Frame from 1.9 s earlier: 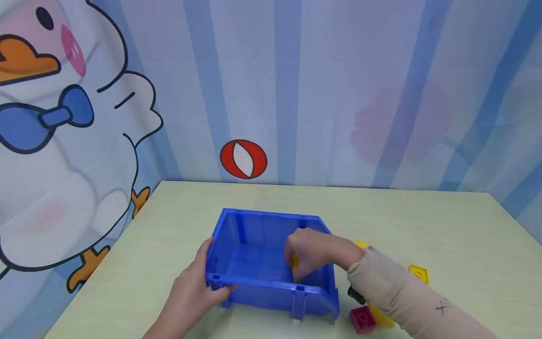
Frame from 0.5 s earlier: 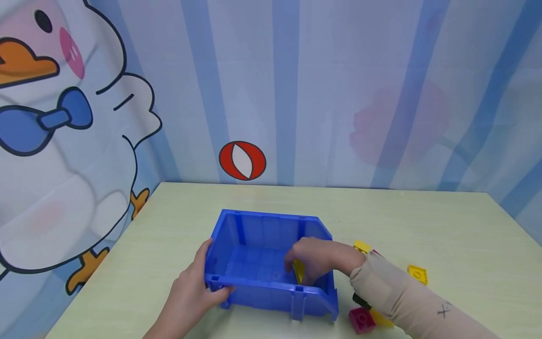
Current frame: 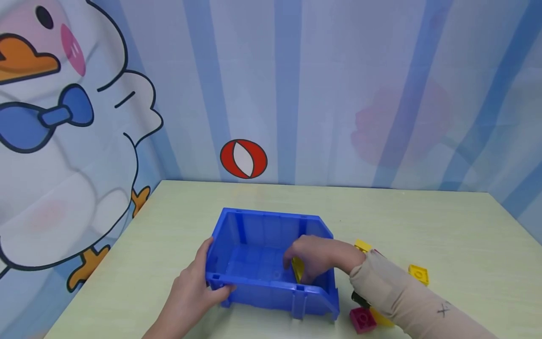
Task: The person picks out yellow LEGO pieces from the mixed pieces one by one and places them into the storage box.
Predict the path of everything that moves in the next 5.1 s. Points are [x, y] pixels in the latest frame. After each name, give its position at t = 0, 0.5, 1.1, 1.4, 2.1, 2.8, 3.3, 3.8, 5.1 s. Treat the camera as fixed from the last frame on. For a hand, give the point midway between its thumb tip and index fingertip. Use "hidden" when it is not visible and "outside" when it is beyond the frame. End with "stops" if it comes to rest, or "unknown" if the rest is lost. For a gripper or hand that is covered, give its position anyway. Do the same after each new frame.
right hand: [291, 269] [291, 265] [295, 260] [297, 256] [309, 251] [318, 249] [325, 246] [332, 245] [349, 244]

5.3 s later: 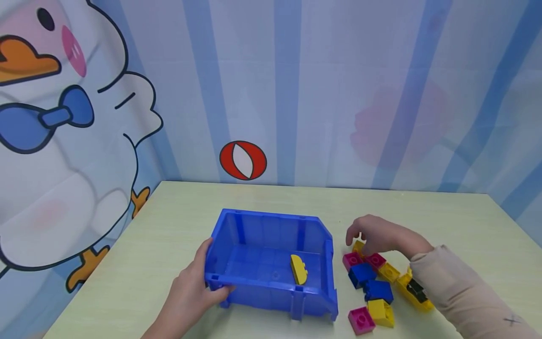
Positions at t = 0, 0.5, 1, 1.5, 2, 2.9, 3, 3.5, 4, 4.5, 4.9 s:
small yellow LEGO brick: [359, 246] [359, 247] [358, 246] [357, 246] [357, 245] [356, 243] [356, 243] [357, 241] [357, 239] [358, 236] [357, 234]

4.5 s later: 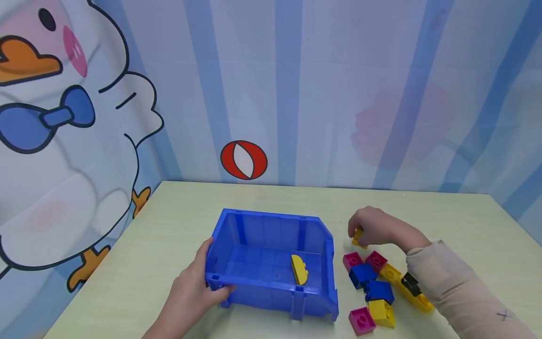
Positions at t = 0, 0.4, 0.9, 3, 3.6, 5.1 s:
small yellow LEGO brick: [358, 236] [358, 235] [357, 233] [335, 235] [325, 237] [309, 252]
right hand: [347, 237] [347, 235] [345, 233] [326, 237] [318, 239] [303, 251]

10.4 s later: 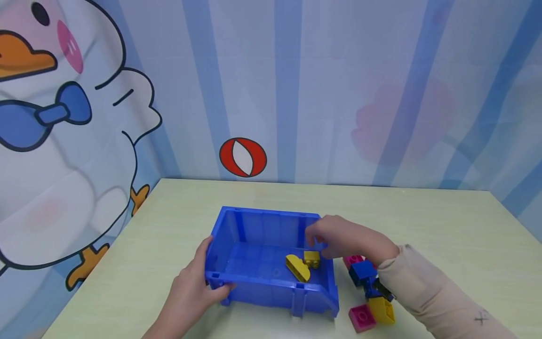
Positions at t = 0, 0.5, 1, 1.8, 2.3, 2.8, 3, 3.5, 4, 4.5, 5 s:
right hand: [314, 246] [317, 247] [321, 249] [328, 255] [334, 260] [339, 268] [342, 271] [351, 284] [352, 291] [354, 294] [356, 301]

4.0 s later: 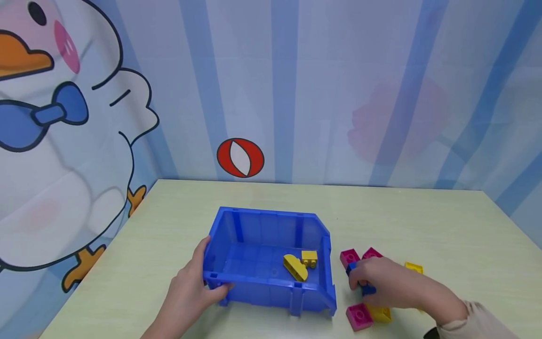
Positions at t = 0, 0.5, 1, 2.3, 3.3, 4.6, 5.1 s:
chunky yellow LEGO block: [379, 314] [379, 314] [379, 314] [378, 307] [378, 309] [378, 302] [378, 295]
right hand: [349, 290] [351, 293] [353, 299] [362, 306] [360, 305] [361, 299] [362, 292]

